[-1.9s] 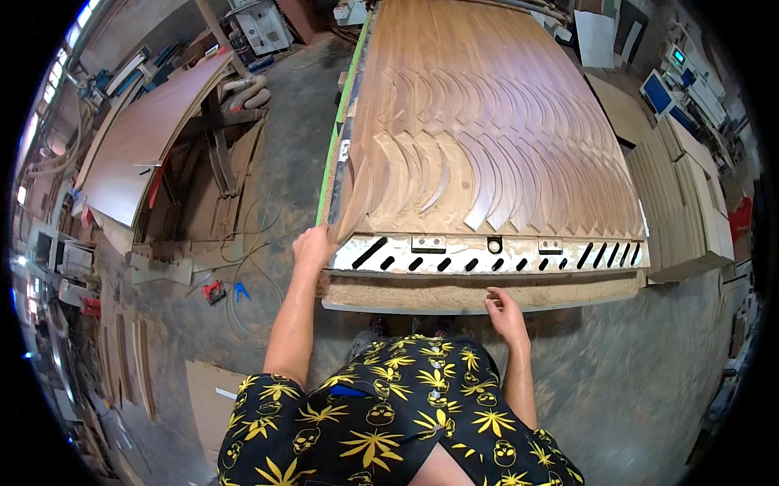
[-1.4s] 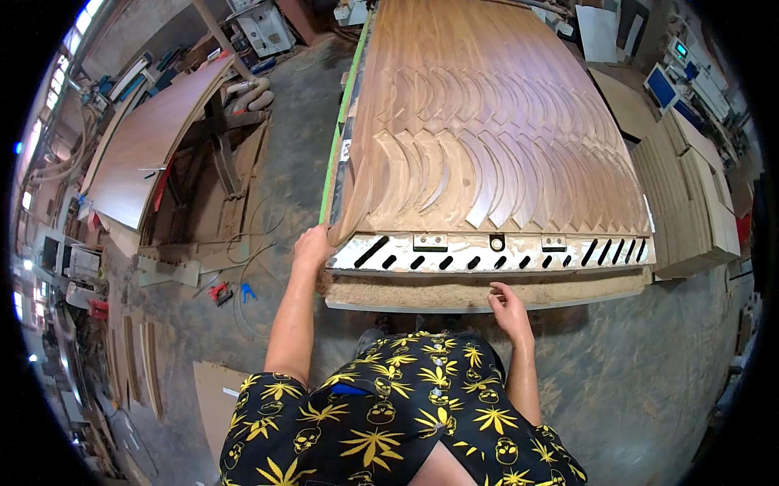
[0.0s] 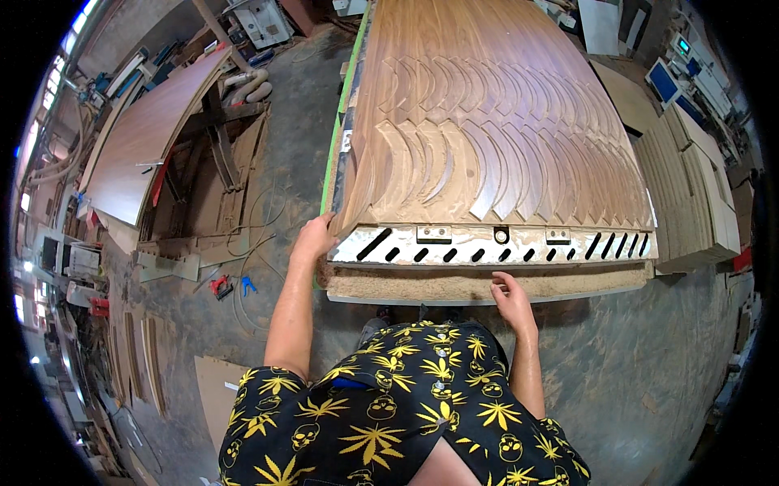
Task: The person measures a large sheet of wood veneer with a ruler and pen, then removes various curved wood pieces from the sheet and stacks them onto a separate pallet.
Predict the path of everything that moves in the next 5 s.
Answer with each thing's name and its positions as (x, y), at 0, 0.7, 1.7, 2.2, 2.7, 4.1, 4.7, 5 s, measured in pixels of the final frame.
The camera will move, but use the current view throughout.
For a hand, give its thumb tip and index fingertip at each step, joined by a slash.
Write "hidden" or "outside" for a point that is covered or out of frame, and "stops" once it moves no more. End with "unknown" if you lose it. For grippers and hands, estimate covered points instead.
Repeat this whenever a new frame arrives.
curved wood piece: (492, 171) (492, 171) (492, 171) (492, 171) (490, 168) (496, 169) (451, 147) (361, 169)
curved wood piece: (515, 173) (515, 173) (515, 173) (515, 173) (515, 173) (515, 173) (515, 173) (504, 156)
left hand: (337, 244)/(331, 214) (336, 241)/(331, 223) (462, 222)/(450, 205) (471, 223)/(459, 212) (471, 222)/(457, 210) (474, 224)/(455, 210) (433, 216)/(423, 196) (352, 229)/(339, 215)
right hand: (493, 286)/(495, 274) (491, 287)/(493, 275) (502, 217)/(497, 203) (498, 216)/(491, 208) (494, 214)/(488, 206) (484, 193)/(481, 192) (502, 190)/(519, 181) (500, 188)/(519, 182)

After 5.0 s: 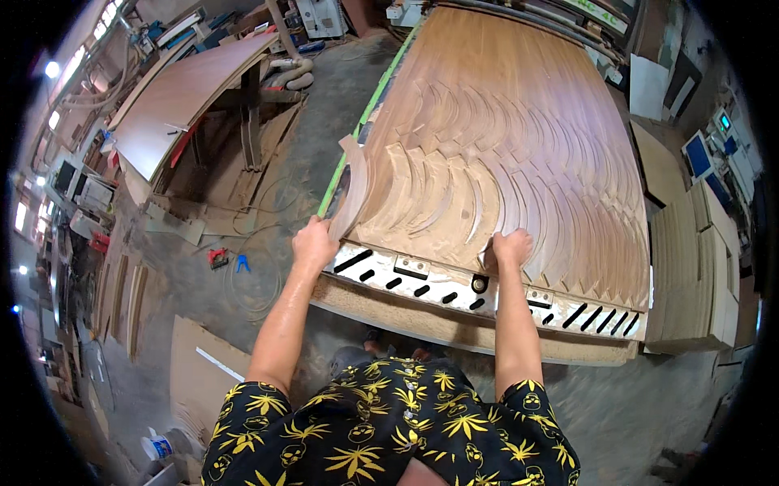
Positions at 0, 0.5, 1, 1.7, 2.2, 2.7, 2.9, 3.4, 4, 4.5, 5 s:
curved wood piece: (509, 204) (488, 196) (381, 186) (359, 191) (362, 192) (362, 192) (362, 192) (362, 192) (362, 192) (362, 192) (368, 185)
curved wood piece: (528, 215) (528, 215) (528, 215) (528, 215) (528, 215) (528, 215) (528, 215) (532, 227) (526, 232) (374, 181) (368, 182)
left hand: (338, 240)/(331, 224) (332, 237)/(336, 229) (334, 245)/(331, 227) (324, 252)/(318, 224) (347, 235)/(338, 206) (497, 276)/(493, 259) (499, 271)/(495, 256) (499, 269)/(495, 248) (487, 253)/(486, 245) (348, 253)/(341, 229) (322, 236)/(320, 214)
right hand: (499, 234)/(520, 233) (485, 225)/(500, 220) (373, 205)/(399, 200) (359, 212)/(385, 204) (422, 233)/(433, 224) (517, 275)/(533, 266) (504, 273)/(523, 264) (508, 266)/(522, 260) (507, 254)/(515, 251) (525, 246)/(544, 251) (539, 246)/(545, 254)

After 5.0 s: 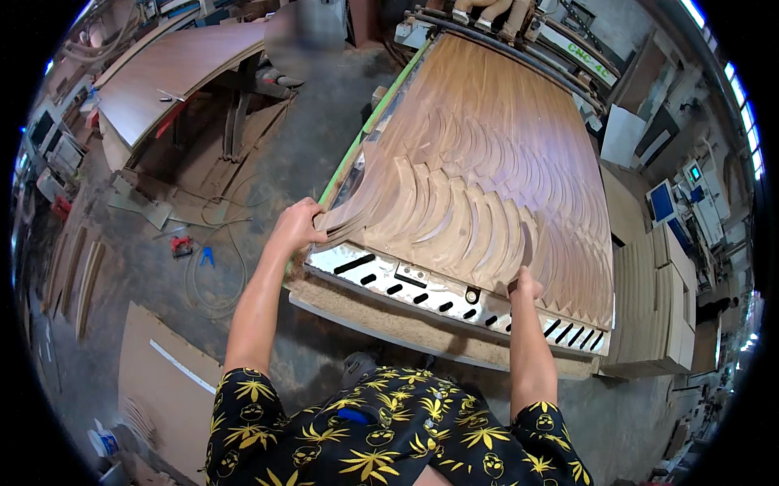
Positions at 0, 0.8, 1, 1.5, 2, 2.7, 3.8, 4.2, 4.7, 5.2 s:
small stack of curved wood pieces: (369, 194) (370, 198) (365, 198) (372, 197) (370, 201) (369, 200) (354, 204) (354, 230) (347, 196) (285, 298)
curved wood piece: (371, 192) (372, 197) (368, 197) (374, 197) (373, 200) (372, 198) (358, 201) (353, 226) (350, 187) (284, 294)
curved wood piece: (374, 191) (375, 196) (370, 196) (377, 196) (375, 199) (375, 198) (361, 199) (352, 223) (351, 184) (284, 292)
curved wood piece: (381, 187) (376, 195) (372, 196) (378, 195) (378, 199) (379, 198) (366, 197) (346, 221) (348, 187) (279, 311)
curved wood piece: (529, 247) (389, 194) (381, 196) (383, 195) (382, 198) (383, 197) (371, 196) (343, 219) (346, 188) (277, 319)
left hand: (322, 236)/(321, 213) (322, 237)/(322, 215) (319, 237)/(316, 215) (321, 241)/(318, 214) (326, 235)/(319, 211) (327, 235)/(319, 214) (317, 185)/(314, 187) (368, 196)/(363, 213) (363, 210)/(363, 216) (294, 314)/(303, 306)
right hand: (519, 265)/(522, 273) (364, 209)/(394, 203) (354, 211)/(384, 205) (355, 216)/(368, 206) (354, 215)/(365, 202) (352, 216)/(370, 200) (343, 198)/(352, 207) (364, 195)/(342, 206) (368, 207)/(348, 212) (300, 316)/(292, 322)

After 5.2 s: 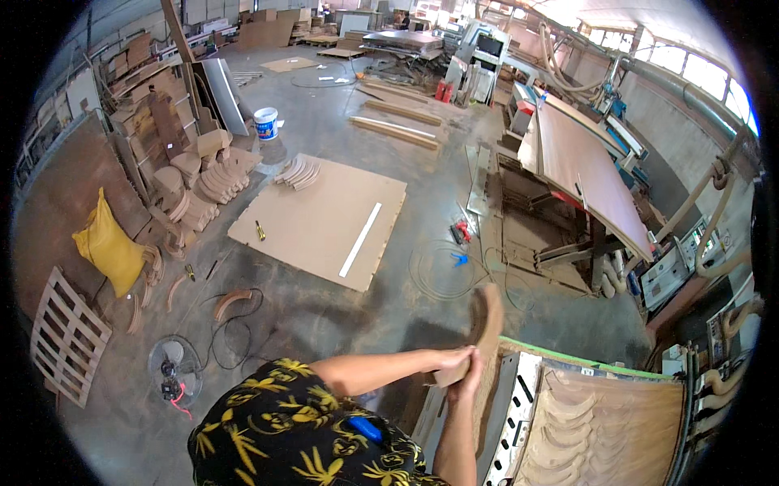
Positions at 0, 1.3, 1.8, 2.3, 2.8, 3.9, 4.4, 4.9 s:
small stack of curved wood pieces: (482, 337) (300, 212) (320, 195) (315, 195) (303, 199) hidden hidden hidden
curved wood piece: (486, 335) (303, 211) (322, 194) (317, 194) (305, 199) hidden hidden hidden
curved wood piece: (488, 335) (305, 210) (324, 194) (319, 194) (306, 198) hidden hidden hidden
curved wood piece: (491, 334) (306, 210) (325, 194) (320, 194) (307, 198) hidden hidden hidden
curved wood piece: (493, 334) (309, 209) (327, 193) (322, 193) (309, 198) hidden hidden hidden
left hand: (477, 346)/(471, 352) (304, 208)/(306, 230) (320, 195)/(321, 208) (313, 195)/(310, 199) (289, 208)/(288, 204) (286, 223)/(292, 223) (373, 268)/(379, 268) (474, 450)/(479, 451)
right hand: (480, 352)/(467, 346) (308, 210)/(295, 221) (325, 197)/(318, 201) (318, 202)/(313, 203) (299, 201)/(307, 205) (332, 348)/(339, 355) (277, 403)/(275, 401) (279, 466)/(281, 466)

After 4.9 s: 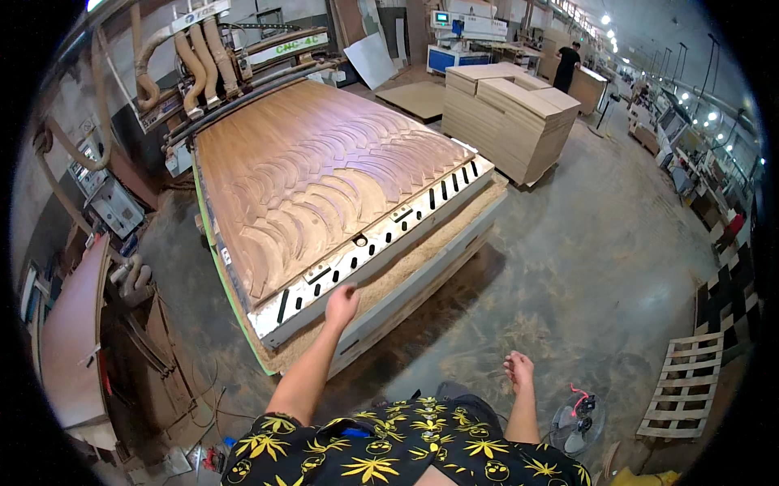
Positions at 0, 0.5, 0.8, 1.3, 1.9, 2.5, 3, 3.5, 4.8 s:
curved wood piece: (392, 182) (392, 182) (384, 179) (381, 167) (358, 185) (358, 189) (377, 186) (373, 187) (370, 188)
curved wood piece: (407, 174) (407, 174) (407, 174) (407, 174) (395, 171) (388, 164) (369, 180) stops
left hand: (357, 292)/(353, 287) (390, 211)/(377, 211) (385, 217)/(372, 218) (383, 200)/(370, 198) (373, 230)/(358, 226) (381, 227)/(367, 222) (399, 211)/(387, 209) (382, 208)/(375, 207) (411, 204)/(398, 204)
right hand: (513, 353)/(511, 353) (512, 280)/(511, 279) (456, 223)/(454, 220) (396, 210)/(406, 200) (400, 205)/(416, 197) (412, 191)/(414, 191) (396, 204)/(399, 196) (395, 226)/(395, 211) (426, 200)/(424, 192)

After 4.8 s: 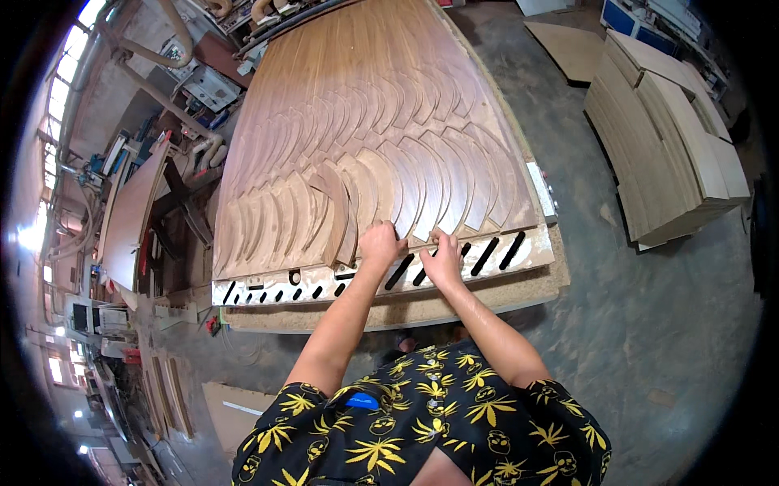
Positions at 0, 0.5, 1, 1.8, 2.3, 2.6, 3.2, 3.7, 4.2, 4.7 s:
curved wood piece: (410, 192) (409, 188) (358, 183) (338, 205) (341, 207) stops
curved wood piece: (433, 188) (433, 188) (433, 188) (429, 184) (356, 200) (343, 206) stops
curved wood piece: (458, 185) (458, 185) (458, 185) (458, 185) (458, 185) (458, 185) (458, 185) (458, 185) (441, 187) (341, 192)
left hand: (405, 242)/(389, 234) (410, 232)/(394, 223) (358, 206)/(369, 205) (352, 252)/(341, 247) (350, 252)/(341, 243) (341, 251)/(340, 244) (402, 228)/(396, 217) (452, 233)/(435, 225) (432, 209)/(426, 202) (346, 243)/(334, 230)
right hand: (424, 251)/(435, 234) (431, 245)/(443, 231) (425, 231)/(451, 220) (450, 199)/(450, 204) (368, 241)/(382, 225) (354, 246)/(369, 227) (447, 229)/(456, 220) (482, 237)/(489, 228) (464, 230)/(483, 213) (472, 218)/(500, 209)

